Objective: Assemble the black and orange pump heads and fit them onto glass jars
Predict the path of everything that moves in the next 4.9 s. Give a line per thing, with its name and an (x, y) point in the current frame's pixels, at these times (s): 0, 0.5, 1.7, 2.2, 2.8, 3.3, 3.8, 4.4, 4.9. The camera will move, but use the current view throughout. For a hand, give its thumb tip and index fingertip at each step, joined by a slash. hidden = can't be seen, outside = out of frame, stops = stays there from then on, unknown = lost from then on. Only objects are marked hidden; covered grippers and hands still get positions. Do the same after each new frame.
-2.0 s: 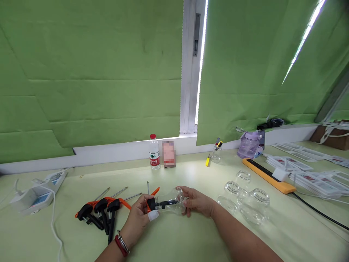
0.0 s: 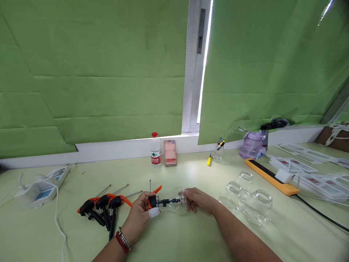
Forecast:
left hand: (161, 210)/(155, 196) (161, 209)/(155, 197) (162, 209)/(156, 197) (161, 208)/(156, 197) (161, 207)/(155, 196) (162, 209)/(156, 197) (162, 210)/(157, 197) (163, 211)/(157, 199) (165, 214)/(160, 202)
right hand: (185, 192)/(179, 199) (183, 198)/(179, 199) (184, 192)/(180, 201) (186, 204)/(178, 193) (185, 207)/(179, 183) (183, 198)/(180, 200) (182, 203)/(177, 188) (183, 197)/(178, 197) (183, 190)/(179, 197)

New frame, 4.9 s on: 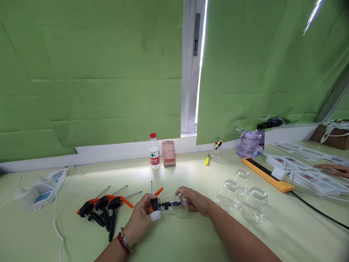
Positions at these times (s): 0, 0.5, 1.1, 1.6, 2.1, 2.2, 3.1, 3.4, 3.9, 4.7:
black and orange pump head: (155, 205) (156, 205) (156, 201) (191, 172) (200, 167) (200, 167) (203, 163) stops
clear glass jar: (176, 205) (176, 205) (174, 203) (190, 183) (199, 180) (199, 178) (201, 175) stops
black and orange pump head: (114, 205) (114, 205) (114, 205) (117, 203) (119, 205) (122, 206) (135, 209) (137, 209) (146, 211) (149, 214)
clear glass jar: (227, 194) (227, 194) (227, 194) (227, 194) (227, 194) (227, 194) (228, 196) (228, 197) (199, 197) (180, 194)
left hand: (163, 213)/(158, 202) (163, 215)/(158, 202) (161, 209)/(157, 191) (134, 198)/(133, 185) (138, 202)/(136, 197) (141, 203)/(139, 198) (139, 203)/(138, 197) (140, 203)/(140, 199) (150, 202)/(148, 202) (153, 224)/(159, 203)
right hand: (181, 189)/(177, 196) (180, 188)/(177, 196) (177, 205)/(171, 190) (187, 186)/(189, 178) (195, 179)/(200, 170) (196, 179)/(201, 168) (204, 173)/(207, 164) (221, 185)/(227, 182) (201, 195)/(194, 184) (183, 213)/(178, 187)

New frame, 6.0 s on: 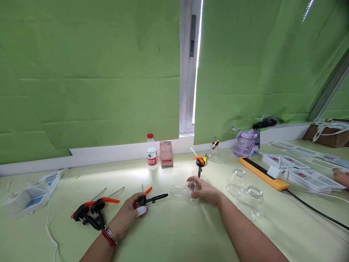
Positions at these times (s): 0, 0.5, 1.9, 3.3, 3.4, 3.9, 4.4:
black and orange pump head: (143, 201) (150, 205) (154, 209) (152, 209) (152, 210) (153, 212) (154, 213)
clear glass jar: (185, 192) (180, 202) (176, 207) (173, 208) (174, 208) (176, 209) (176, 212)
left hand: (148, 207)/(148, 196) (155, 214)/(155, 199) (161, 218)/(162, 201) (161, 220)/(160, 205) (161, 220)/(160, 204) (163, 222)/(163, 204) (164, 224)/(164, 205)
right hand: (193, 196)/(188, 182) (189, 209)/(181, 190) (182, 214)/(176, 194) (181, 223)/(177, 192) (181, 226)/(177, 193) (184, 226)/(179, 197) (182, 212)/(179, 206)

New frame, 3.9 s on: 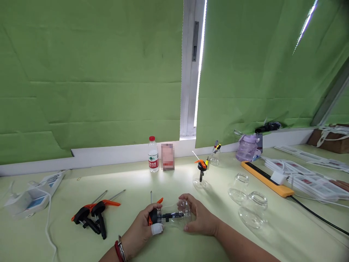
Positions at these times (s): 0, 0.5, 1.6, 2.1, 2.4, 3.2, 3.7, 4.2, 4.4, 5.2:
right hand: (186, 232)/(181, 201) (184, 217)/(181, 210) (185, 208)/(180, 211) (188, 224)/(182, 195) (186, 216)/(180, 205) (189, 224)/(182, 196) (187, 213)/(180, 203) (187, 205)/(180, 203) (187, 222)/(183, 190) (188, 216)/(182, 210)

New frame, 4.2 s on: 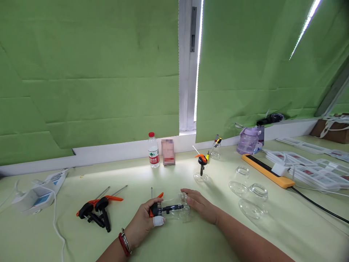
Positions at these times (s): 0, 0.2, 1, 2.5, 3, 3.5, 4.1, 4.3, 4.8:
right hand: (188, 199)/(181, 197) (188, 215)/(183, 184) (188, 210)/(183, 203) (190, 211)/(181, 187) (188, 214)/(181, 199) (187, 203)/(183, 207) (188, 215)/(181, 190) (187, 212)/(180, 191) (187, 198)/(179, 201)

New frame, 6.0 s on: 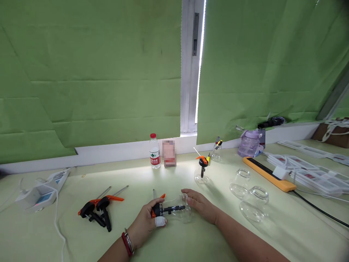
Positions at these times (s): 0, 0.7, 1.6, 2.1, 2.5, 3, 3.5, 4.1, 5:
black and orange pump head: (157, 210) (157, 208) (159, 204) (160, 203) (158, 202) stops
clear glass jar: (178, 209) (177, 206) (178, 204) (179, 204) (177, 201) (176, 199) (176, 199) (177, 203) (177, 204)
left hand: (168, 221)/(167, 200) (167, 216)/(162, 195) (162, 209)/(163, 199) (163, 209)/(164, 199) (160, 205)/(161, 196) (161, 206)/(161, 196) (159, 203)/(160, 194) (161, 206)/(162, 197) (160, 208)/(160, 191)
right hand: (187, 198)/(181, 202) (188, 221)/(181, 190) (188, 213)/(183, 188) (188, 197)/(182, 193) (185, 212)/(183, 185) (187, 201)/(184, 183) (187, 211)/(183, 181) (187, 201)/(181, 194) (187, 204)/(181, 187)

